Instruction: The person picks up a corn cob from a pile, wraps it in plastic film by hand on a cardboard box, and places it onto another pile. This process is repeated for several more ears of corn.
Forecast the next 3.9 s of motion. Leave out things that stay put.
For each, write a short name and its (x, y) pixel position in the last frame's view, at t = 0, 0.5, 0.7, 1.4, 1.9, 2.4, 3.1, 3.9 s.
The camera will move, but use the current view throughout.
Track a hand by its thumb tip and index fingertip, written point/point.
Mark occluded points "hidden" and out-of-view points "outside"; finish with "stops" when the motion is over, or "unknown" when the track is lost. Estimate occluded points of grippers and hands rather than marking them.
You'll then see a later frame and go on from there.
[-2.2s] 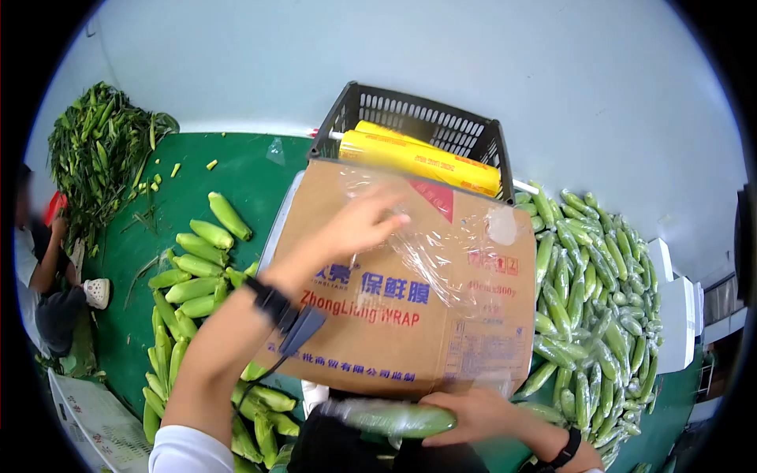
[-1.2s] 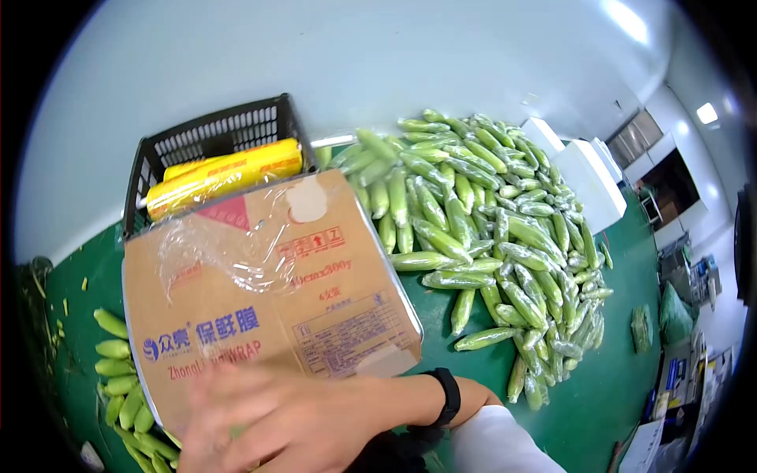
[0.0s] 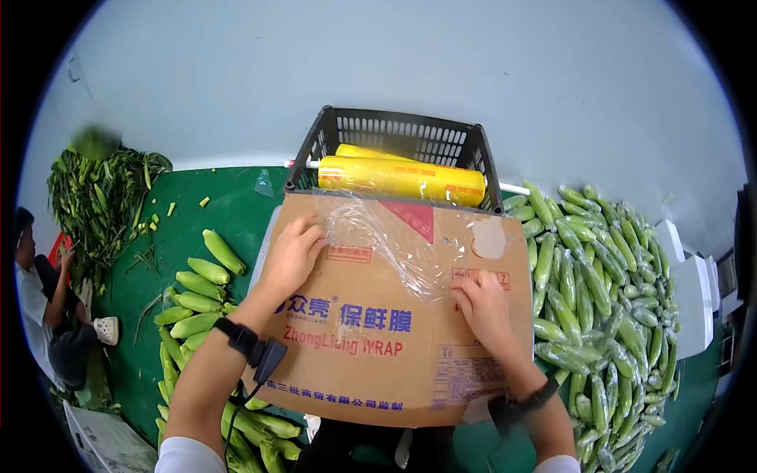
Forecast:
green corn cob: hidden (195, 360) (208, 346) (389, 380) (381, 350) (379, 374) (370, 446) (416, 364)
clear plastic film: (388, 242) (364, 343) (376, 333) (397, 302) (395, 290) (386, 291) (395, 265) (439, 265)
left hand: (320, 245)/(319, 231) (256, 405)/(255, 398) (233, 367)/(208, 356) (352, 382)/(388, 373) (307, 388)/(304, 375) (374, 376)/(357, 322) (375, 273)/(379, 231) (316, 301)/(344, 307)
right hand: (457, 304)/(456, 286) (503, 392)/(504, 392) (485, 390)/(485, 390) (482, 398)/(484, 395) (421, 340)/(428, 329) (405, 371)/(418, 348) (412, 456)/(418, 425) (451, 402)/(459, 365)

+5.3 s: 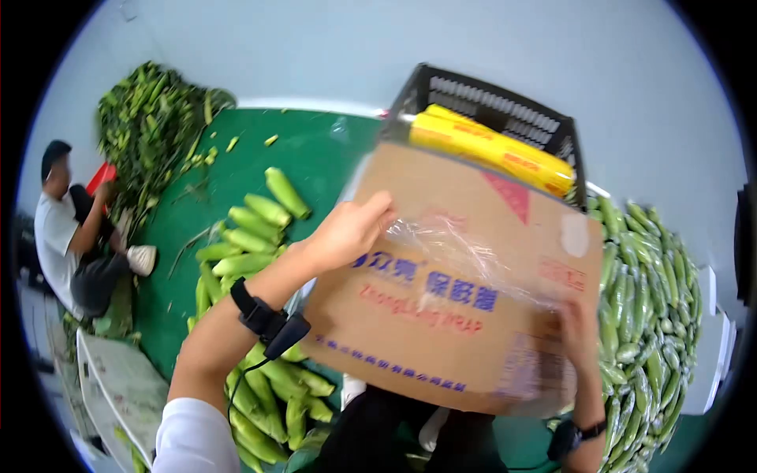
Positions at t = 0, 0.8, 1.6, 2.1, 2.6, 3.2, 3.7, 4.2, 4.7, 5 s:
green corn cob: hidden (283, 310) (491, 338) (465, 314) (461, 373) (433, 391) (490, 346) (530, 396) (604, 358) hidden
clear plastic film: (467, 248) (454, 299) (477, 272) (478, 262) (476, 267) (480, 248) (482, 222) stops
left hand: (387, 228)/(386, 224) (282, 335)/(273, 319) (460, 356)/(500, 335) (354, 329)/(354, 320) (454, 374)/(462, 317) (456, 251)/(474, 209) (483, 268)/(500, 246) (485, 340)/(492, 364) (546, 407)/(560, 353) (408, 329)/(417, 292)
right hand: (563, 309)/(564, 306) (544, 385)/(542, 384) (544, 394)/(542, 392) (510, 310)/(514, 306) (488, 352)/(502, 342) (458, 409)/(474, 372) (512, 333)/(437, 361) (627, 395)/(637, 363) (602, 381)/(585, 347) (661, 347)/(656, 339)

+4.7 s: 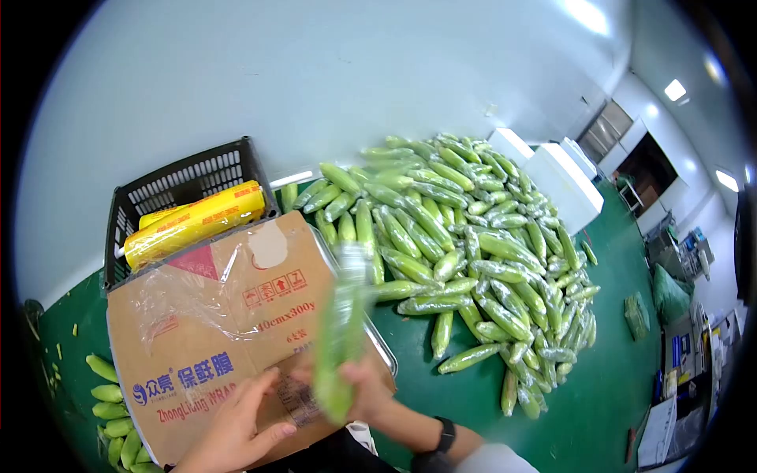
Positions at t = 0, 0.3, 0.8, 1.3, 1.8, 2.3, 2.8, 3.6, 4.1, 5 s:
green corn cob: hidden hidden hidden outside outside (241, 397) (211, 391) (185, 353) (272, 464) (192, 430)
clear plastic film: (201, 302) (201, 302) (189, 312) (240, 372) (231, 370) (207, 342) (182, 333) (180, 300) (196, 303) (195, 309)
left hand: (285, 429)/(265, 377) (191, 425)/(171, 397) (132, 354)/(129, 349) outside outside (230, 424)/(231, 393) (149, 409)/(147, 407) (182, 330)/(174, 296) (185, 337)/(176, 305) (119, 367)/(121, 347)
right hand: (349, 361)/(315, 341) (465, 240)/(455, 237) (277, 316)/(271, 309) (343, 383)/(342, 384) (338, 387)/(338, 388) (322, 401)/(320, 391) (223, 368)/(229, 358) (213, 371)/(196, 337) outside/(295, 447) (220, 416)/(201, 451)

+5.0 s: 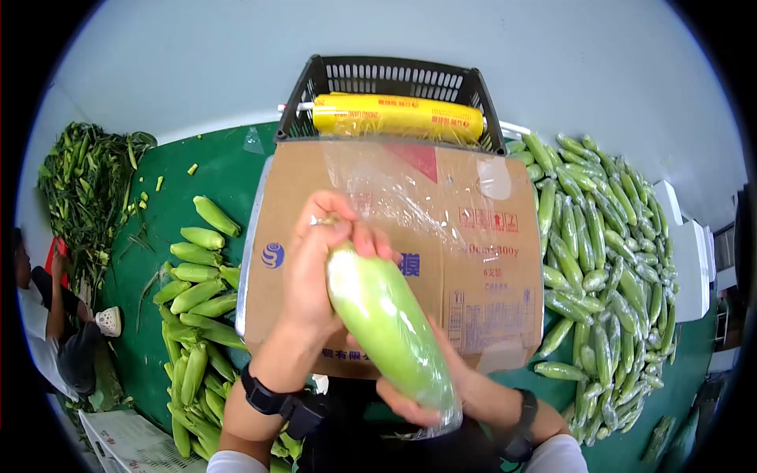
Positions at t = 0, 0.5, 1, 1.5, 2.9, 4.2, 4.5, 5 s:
green corn cob: (388, 329) (426, 343) (535, 283) hidden hidden hidden hidden hidden
green corn cob: hidden hidden hidden hidden hidden (211, 351) (415, 318) (386, 301)
clear plastic film: (396, 195) (396, 195) (396, 195) (396, 195) (369, 178) (395, 280) (400, 252) (387, 234)
left hand: (328, 220)/(346, 198) (358, 289)/(394, 305) (488, 371)/(487, 316) (335, 267)/(327, 232) (281, 194)/(281, 189) (218, 390)/(217, 360) (383, 339)/(408, 312) (316, 329)/(312, 314)
right hand: (421, 322)/(355, 351) (522, 381)/(512, 350) (542, 342)/(496, 294) (544, 262)/(544, 240) (471, 218)/(471, 214) (496, 353)/(497, 350) (496, 360)/(495, 355) (424, 288)/(436, 276)

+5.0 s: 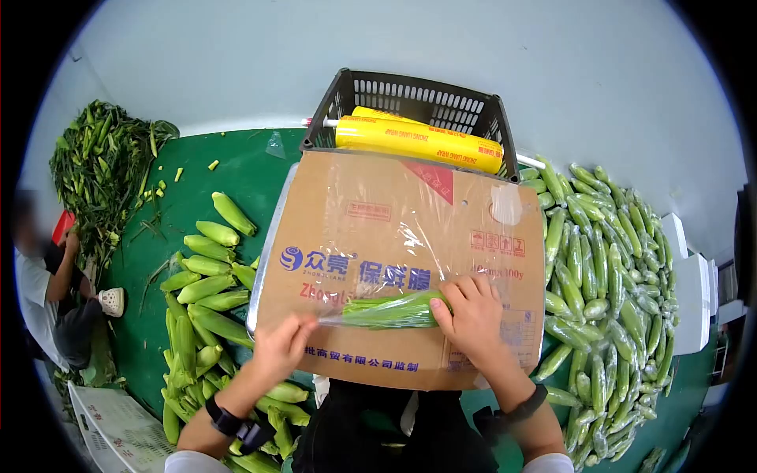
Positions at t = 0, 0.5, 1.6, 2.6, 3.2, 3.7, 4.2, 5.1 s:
green corn cob: (396, 311) (410, 331) (429, 318) (541, 332) hidden hidden hidden hidden
clear plastic film: (402, 248) (409, 246) (409, 199) (409, 199) (409, 199) (398, 210) (381, 226) (392, 287)
left hand: (327, 331)/(325, 316) (404, 332)/(388, 275) (419, 241)/(429, 193) (495, 360)/(494, 315) (345, 296)/(348, 257) (312, 215)/(312, 213) (292, 263)/(289, 261) (183, 354)/(187, 348)
right hand: (433, 302)/(445, 291) (422, 320)/(439, 311) (453, 300)/(394, 341) (515, 362)/(515, 319) (561, 300)/(564, 279) (517, 278)/(514, 275) (466, 271)/(465, 262) (500, 351)/(498, 354)

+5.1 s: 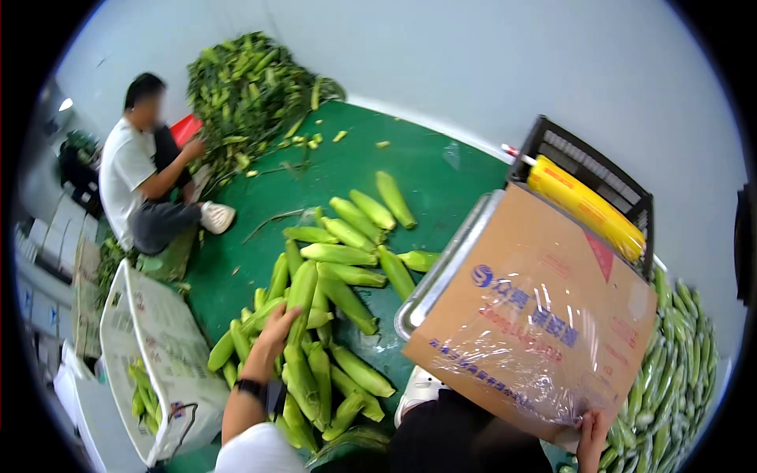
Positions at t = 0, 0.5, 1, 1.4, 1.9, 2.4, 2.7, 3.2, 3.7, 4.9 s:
green corn cob: (300, 302) (569, 369) (556, 344) (555, 379) (568, 303) (577, 405) (583, 380) (587, 443) (632, 421) hidden
clear plastic film: (526, 331) (563, 322) (573, 298) (585, 302) (585, 270) (613, 260) (613, 260) hidden hidden (536, 328)
left hand: (300, 308)/(302, 303) (541, 379)/(567, 350) (496, 348)/(501, 337) (545, 391)/(559, 349) (562, 284)/(575, 258) (601, 345)/(622, 314) (598, 297)/(601, 298) (570, 409)/(551, 431) (580, 416)/(598, 391) (410, 344)/(419, 339)
right hand: (588, 416)/(584, 419) (596, 422)/(593, 420) (586, 352)/(595, 343) (579, 358)/(584, 360) (569, 329)/(588, 306) (598, 387)/(562, 391) (595, 380)/(555, 382) (659, 460)/(650, 450) (637, 423)/(625, 406) (598, 424)/(598, 423)

